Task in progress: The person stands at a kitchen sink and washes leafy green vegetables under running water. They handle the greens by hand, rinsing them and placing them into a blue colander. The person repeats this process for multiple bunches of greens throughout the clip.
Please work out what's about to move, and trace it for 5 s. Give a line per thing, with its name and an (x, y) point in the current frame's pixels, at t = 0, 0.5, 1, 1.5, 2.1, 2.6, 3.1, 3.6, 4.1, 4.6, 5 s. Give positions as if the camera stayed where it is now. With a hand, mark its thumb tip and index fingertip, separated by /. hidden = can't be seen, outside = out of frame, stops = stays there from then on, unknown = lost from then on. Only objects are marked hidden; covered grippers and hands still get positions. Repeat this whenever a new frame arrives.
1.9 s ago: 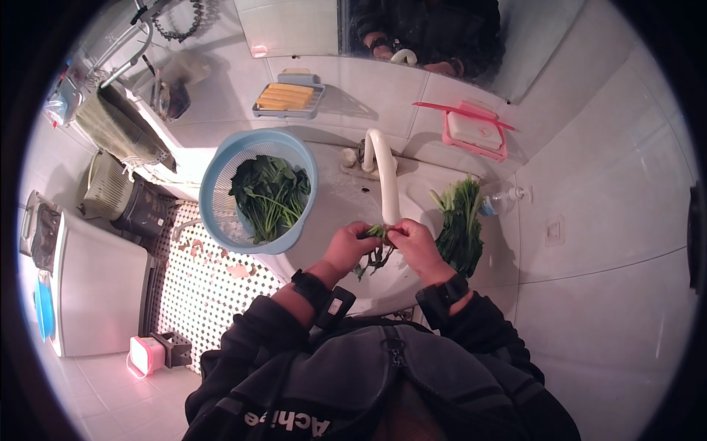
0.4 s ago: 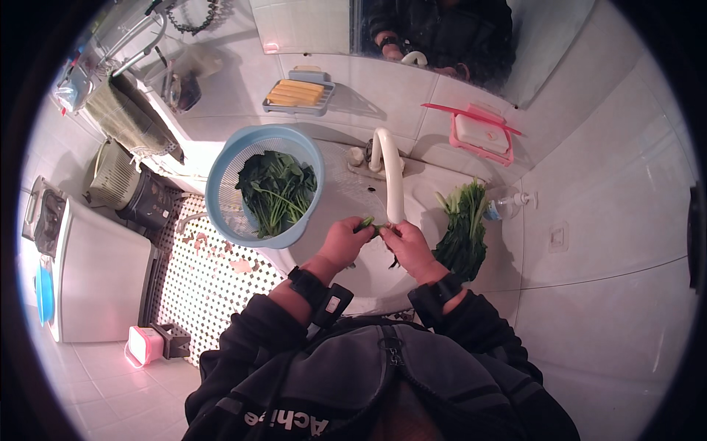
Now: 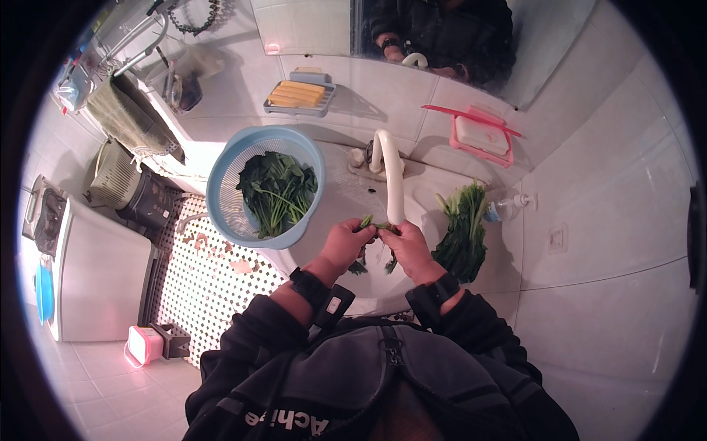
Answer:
bunch of leafy greens: (383, 236) (395, 252) (391, 247) (384, 248) (387, 241) (383, 252) (382, 248) (383, 254) (394, 251) (397, 249) (381, 250)
left hand: (371, 227)/(374, 231) (353, 220)/(353, 227) (373, 226)/(375, 230) (378, 225)/(378, 233) (369, 222)/(378, 224) (378, 232)/(377, 231) (370, 223)/(372, 228) (377, 228)/(377, 231) (357, 217)/(357, 221) (367, 223)/(366, 227) (375, 227)/(377, 232)
right hand: (382, 230)/(381, 231) (389, 237)/(386, 237) (384, 232)/(381, 237) (386, 223)/(386, 227) (399, 216)/(391, 217) (381, 222)/(381, 222) (384, 224)/(383, 226) (381, 226)/(380, 227) (396, 223)/(395, 223) (397, 225)/(394, 227) (380, 226)/(379, 227)

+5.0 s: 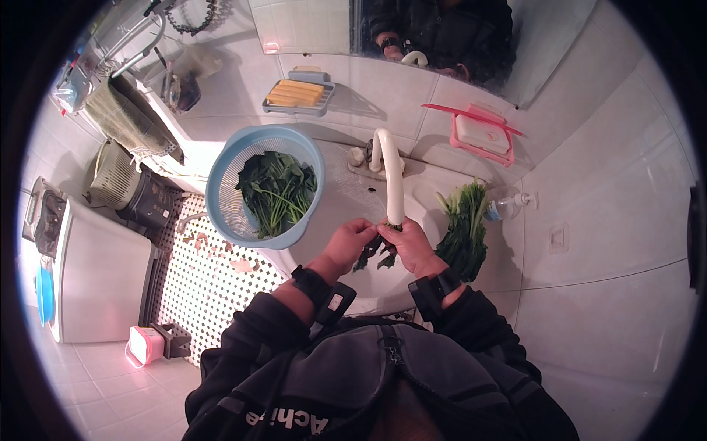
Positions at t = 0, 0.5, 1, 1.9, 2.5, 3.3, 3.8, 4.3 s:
bunch of leafy greens: (381, 249) (383, 250) (390, 233) (369, 236) (346, 240) (341, 232) (370, 251) (380, 252)
small bunch of leafy greens: hidden hidden hidden hidden (274, 198) (312, 196) (357, 245) (366, 232)
left hand: (375, 226)/(377, 231) (376, 226)/(379, 231) (362, 239)/(363, 242) (349, 214)/(363, 216) (278, 224)/(277, 220) (299, 176)/(307, 173) (365, 217)/(374, 212) (362, 241)/(365, 243)
right hand: (380, 226)/(379, 226) (385, 224)/(380, 222) (401, 203)/(393, 203) (393, 199)/(388, 206) (358, 206)/(356, 203) (354, 198)/(348, 200) (375, 221)/(373, 220) (386, 211)/(383, 219)

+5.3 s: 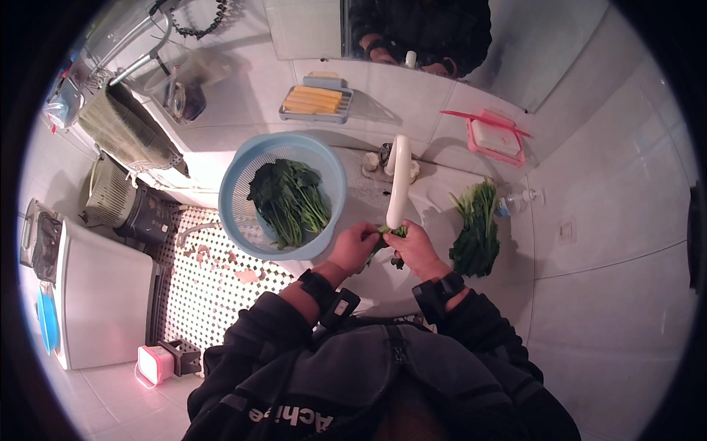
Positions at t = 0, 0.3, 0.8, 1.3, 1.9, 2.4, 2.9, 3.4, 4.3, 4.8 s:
bunch of leafy greens: (390, 243) (386, 247) (384, 242) (386, 252) (386, 247) (385, 257) (386, 243) stops

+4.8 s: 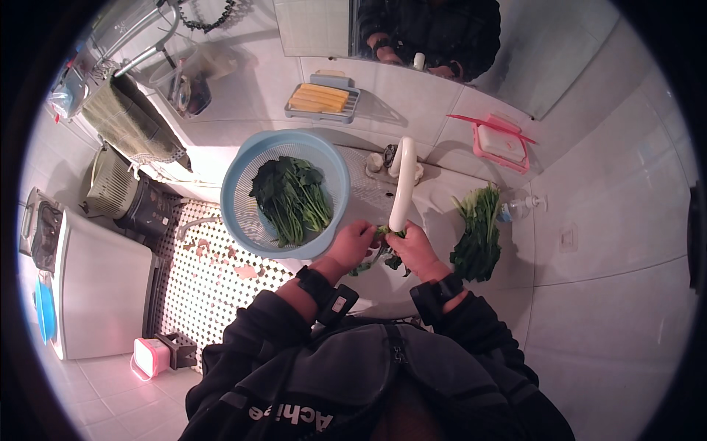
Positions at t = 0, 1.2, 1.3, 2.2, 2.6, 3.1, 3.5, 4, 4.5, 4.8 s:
bunch of leafy greens: (389, 249) (403, 248) (402, 249) (436, 260) (423, 267) (429, 255) (409, 260) (387, 239) (415, 240) (464, 243)
left hand: (373, 228)/(376, 233) (373, 228)/(376, 234) (377, 229)/(381, 235) (383, 278)/(385, 276) (393, 252)/(393, 254) (384, 281)/(385, 279) (390, 248)/(390, 248) (387, 253)/(383, 239) (380, 270)/(381, 253) (446, 267)/(451, 242)
right hand: (387, 236)/(385, 229) (403, 224)/(403, 228) (399, 224)/(398, 229) (451, 231)/(449, 237) (424, 237)/(423, 237) (435, 231)/(430, 231) (402, 240)/(400, 236) (393, 211)/(389, 216) (454, 189)/(448, 203) (482, 202)/(482, 209)

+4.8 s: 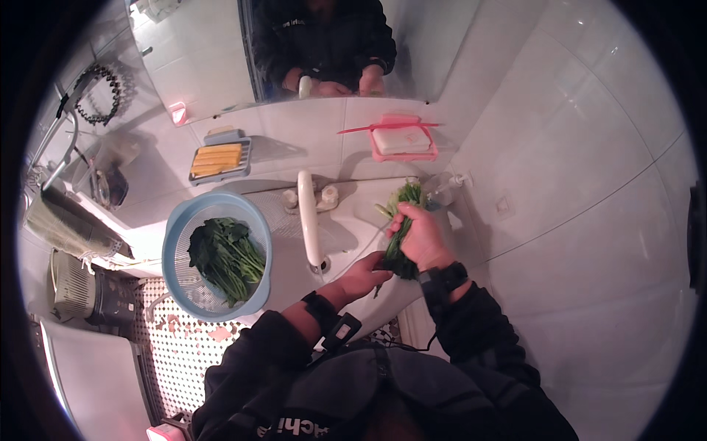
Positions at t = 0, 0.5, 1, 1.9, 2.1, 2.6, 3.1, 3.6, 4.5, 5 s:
bunch of leafy greens: (398, 247) (408, 230) (401, 230) (400, 230) (401, 234) hidden hidden hidden hidden hidden
bunch of long-stemmed leafy greens: hidden hidden hidden hidden hidden hidden hidden (243, 250) (226, 232) (226, 245)
left hand: (389, 275)/(387, 249) (410, 254)/(409, 234) (380, 267)/(374, 250) (401, 263)/(399, 247) (399, 279)/(396, 263) (367, 287)/(362, 275) (276, 295)/(276, 282) (266, 317)/(258, 292) (263, 314)/(256, 288) (247, 260)/(249, 257)
right hand: (401, 203)/(403, 209) (401, 224)/(405, 200) (403, 224)/(403, 203) (391, 233)/(390, 226) (390, 237)/(387, 225) (376, 246)/(371, 237) (270, 277)/(268, 274) (266, 275)/(267, 273) (261, 229)/(261, 224) (283, 231)/(280, 228)

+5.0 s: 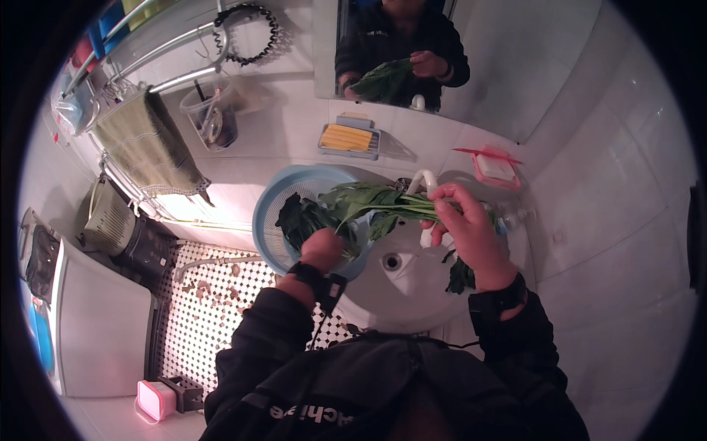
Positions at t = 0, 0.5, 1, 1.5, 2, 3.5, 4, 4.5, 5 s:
bunch of long-stemmed leafy greens: (376, 205) (417, 285) (404, 274) (401, 269) (401, 275) (400, 279) (393, 282) (399, 280) (399, 279)
left hand: (338, 237)/(337, 236) (414, 276)/(412, 264) (413, 274)/(410, 278) (410, 270)/(408, 266) (406, 275)/(410, 265) (403, 267)/(403, 257) (399, 266)/(398, 257) (407, 270)/(406, 253) (403, 269)/(397, 260)
right hand: (436, 204)/(428, 203) (424, 265)/(424, 272) (418, 250)/(414, 257) (417, 248)/(411, 250) (413, 251)/(409, 254) (413, 260)/(410, 259) (413, 258)/(413, 256) (406, 261)/(407, 257) (412, 264)/(412, 258)

